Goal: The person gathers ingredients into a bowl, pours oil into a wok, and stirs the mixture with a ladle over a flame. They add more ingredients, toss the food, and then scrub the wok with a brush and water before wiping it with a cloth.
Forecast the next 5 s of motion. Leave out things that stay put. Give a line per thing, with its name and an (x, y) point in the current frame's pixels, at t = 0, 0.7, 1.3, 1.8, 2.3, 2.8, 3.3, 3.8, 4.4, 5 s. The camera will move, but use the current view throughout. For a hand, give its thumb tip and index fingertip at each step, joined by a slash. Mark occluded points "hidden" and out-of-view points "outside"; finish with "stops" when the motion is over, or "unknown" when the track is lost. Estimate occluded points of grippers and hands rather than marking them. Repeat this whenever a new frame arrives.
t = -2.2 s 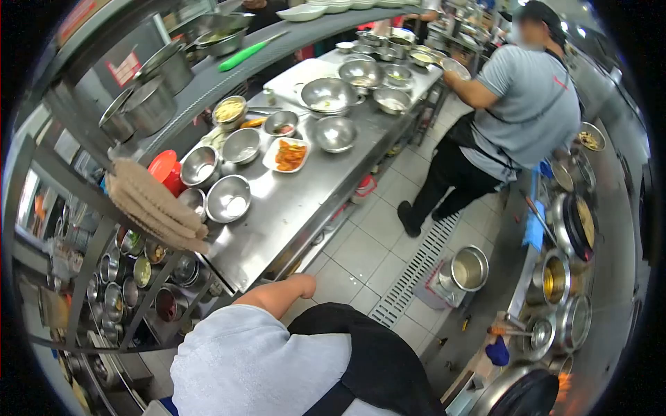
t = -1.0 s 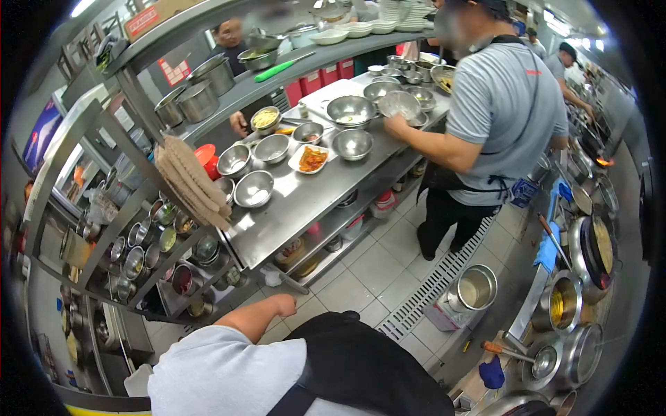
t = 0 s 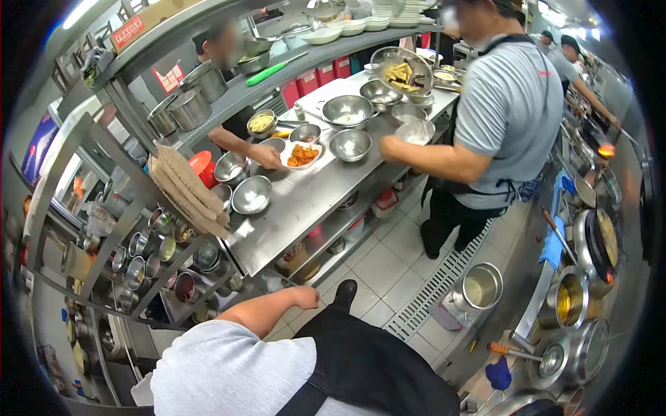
small steel bowl of chopped seasonings: (305, 134) (304, 135) (296, 190) (271, 241) (202, 281) (176, 283) (164, 273) (160, 266) (163, 251) (179, 258)
small metal spoon: hidden hidden hidden hidden hidden (187, 230) (187, 234) (185, 229) (171, 228) (215, 248)
left hand: (316, 305)/(316, 300) (307, 151)/(306, 147) (298, 213)/(294, 210) (253, 263)/(252, 261) (199, 295)/(201, 299) (172, 296)/(174, 300) (160, 285)/(159, 291) (155, 277)/(155, 284) (159, 263)/(159, 268) (170, 266)/(166, 269)
right hand: (413, 382)/(413, 379) (407, 309)/(417, 306) (337, 161)/(345, 154) (294, 237)/(296, 240) (211, 249)/(218, 247) (185, 231)/(188, 228) (188, 232)/(189, 231) (189, 228)/(189, 226) (175, 226)/(177, 223) (219, 259)/(224, 256)

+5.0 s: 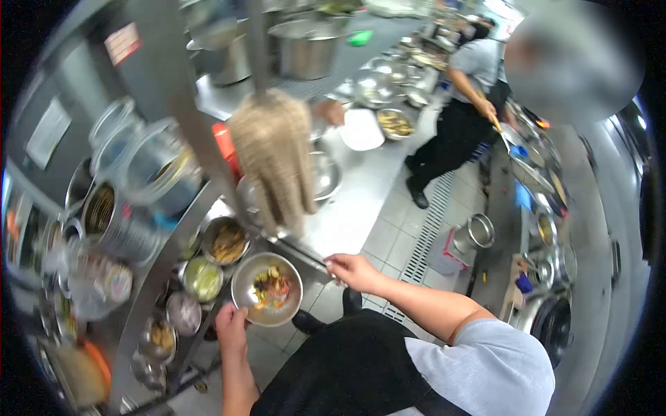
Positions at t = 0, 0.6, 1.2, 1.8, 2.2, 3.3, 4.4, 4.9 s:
small steel bowl of chopped seasonings: (266, 289) (418, 265) (493, 259) (523, 238) (522, 238) (493, 243) (479, 212) (490, 212)
long steel ladle with wooden handle: (532, 265) (532, 265) (540, 271) (551, 248) (564, 253) (541, 250) (514, 240) (507, 243)
left hand: (244, 307)/(240, 315) (400, 270)/(400, 273) (489, 251)/(488, 252) (517, 226)/(516, 228) (517, 226)/(516, 227) (485, 233)/(483, 234) (472, 204)/(470, 207) (482, 204)/(480, 208)
right hand: (331, 266)/(326, 261) (479, 311)/(469, 316) (537, 270)/(532, 267) (548, 258)/(547, 260) (564, 265)/(561, 262) (546, 275)/(542, 271) (517, 258)/(513, 256) (506, 252)/(505, 253)

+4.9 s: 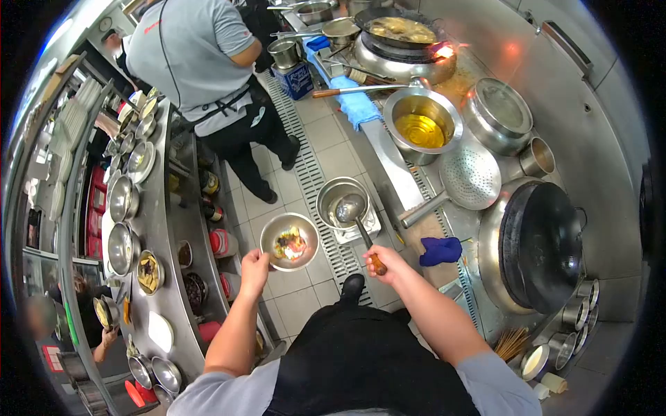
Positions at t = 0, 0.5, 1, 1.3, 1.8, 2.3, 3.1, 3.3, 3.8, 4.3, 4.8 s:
small steel bowl of chopped seasonings: (288, 241) (259, 289) (273, 252) (310, 201) (545, 218) (584, 245) (540, 235) (496, 258) (291, 329) (140, 357) (124, 356)
long steel ladle with wooden handle: (363, 232) (349, 225) (367, 231) (403, 231) (541, 286) (545, 336) (543, 304) stops
left hand: (265, 252)/(266, 260) (244, 305)/(245, 312) (254, 261)/(254, 269) (287, 205)/(286, 213) (518, 191)/(512, 195) (569, 235)/(571, 226) (505, 212)/(502, 217) (449, 235)/(446, 241) (269, 320)/(272, 325) (159, 363)/(161, 360) (137, 365)/(142, 363)
right hand: (367, 251)/(367, 254) (349, 241)/(351, 244) (381, 258)/(375, 260) (433, 294)/(417, 289) (506, 365)/(509, 351) (501, 400)/(508, 396) (496, 341)/(504, 332) (421, 331)/(426, 325) (404, 310)/(409, 298) (386, 281)/(390, 268) (354, 278)/(363, 268)

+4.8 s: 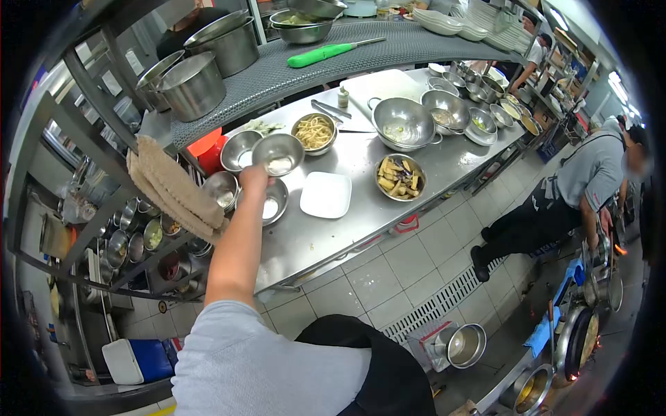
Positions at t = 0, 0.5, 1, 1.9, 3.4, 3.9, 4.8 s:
small steel bowl of chopped seasonings: (278, 154) (248, 162) (264, 162) hidden hidden hidden hidden
left hand: (260, 163)/(264, 168) (242, 181)/(247, 182) (361, 230)/(363, 236) outside (407, 337)/(405, 331) (387, 328)/(388, 323) (388, 377)/(388, 369)
right hand: (415, 380)/(420, 380) (403, 399)/(407, 398) (424, 412)/(430, 409) outside outside outside outside

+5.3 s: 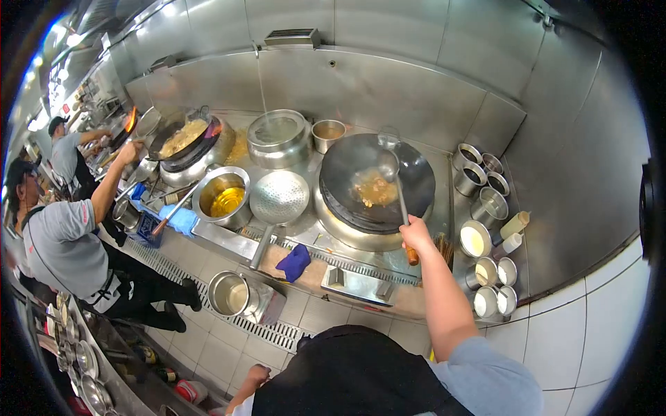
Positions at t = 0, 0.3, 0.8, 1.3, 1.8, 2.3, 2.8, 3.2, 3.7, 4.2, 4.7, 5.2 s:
long steel ladle with wooden handle: (402, 202) (397, 210) (396, 205) (394, 207) (402, 211) (402, 212) (391, 213) (392, 208) (390, 211) (398, 238) (399, 207) (396, 208)
left hand: (270, 371)/(268, 376) (265, 364)/(263, 372) (260, 355)/(259, 354) (255, 357)/(252, 361) (259, 364)/(257, 370) (261, 362)/(260, 368) (262, 362)/(261, 367) (260, 365)/(260, 370) (261, 363)/(260, 369) (261, 362)/(259, 368) (260, 350)/(257, 356) (262, 377)/(260, 375)
right hand: (401, 226)/(400, 222) (398, 234)/(397, 228) (396, 235)/(401, 223) (397, 235)/(395, 224) (405, 239)/(406, 228) (407, 239)/(407, 229) (397, 239)/(397, 230) (394, 238)/(393, 230) (391, 241)/(390, 234) (421, 273)/(424, 254) (404, 231)/(405, 229) (402, 233)/(400, 235)

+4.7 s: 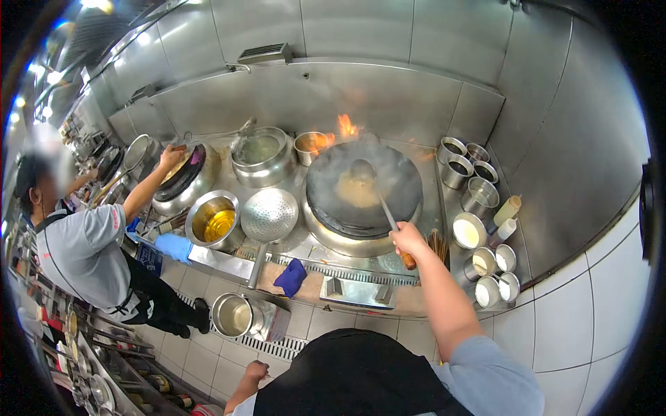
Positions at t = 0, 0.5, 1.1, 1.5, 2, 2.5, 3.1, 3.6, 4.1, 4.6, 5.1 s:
long steel ladle with wooden handle: (386, 210) (383, 212) (394, 217) (396, 216) (402, 203) (404, 207) (377, 211) (435, 206) (475, 157) (472, 157) (467, 156)
left hand: (269, 366)/(267, 373) (276, 393)/(274, 391) (308, 383)/(305, 384) (316, 382)/(310, 387) (314, 381)/(309, 382) (324, 276)/(322, 276) (365, 231)/(358, 231) stops
right hand: (394, 234)/(395, 232) (392, 236)/(391, 238) (405, 244)/(402, 243) (406, 239)/(404, 235) (405, 226)/(405, 226) (410, 234)/(413, 234) (408, 242)/(407, 225) (445, 251)/(449, 241) (473, 174)/(473, 175) (470, 171)/(471, 172) (472, 182)/(471, 180)

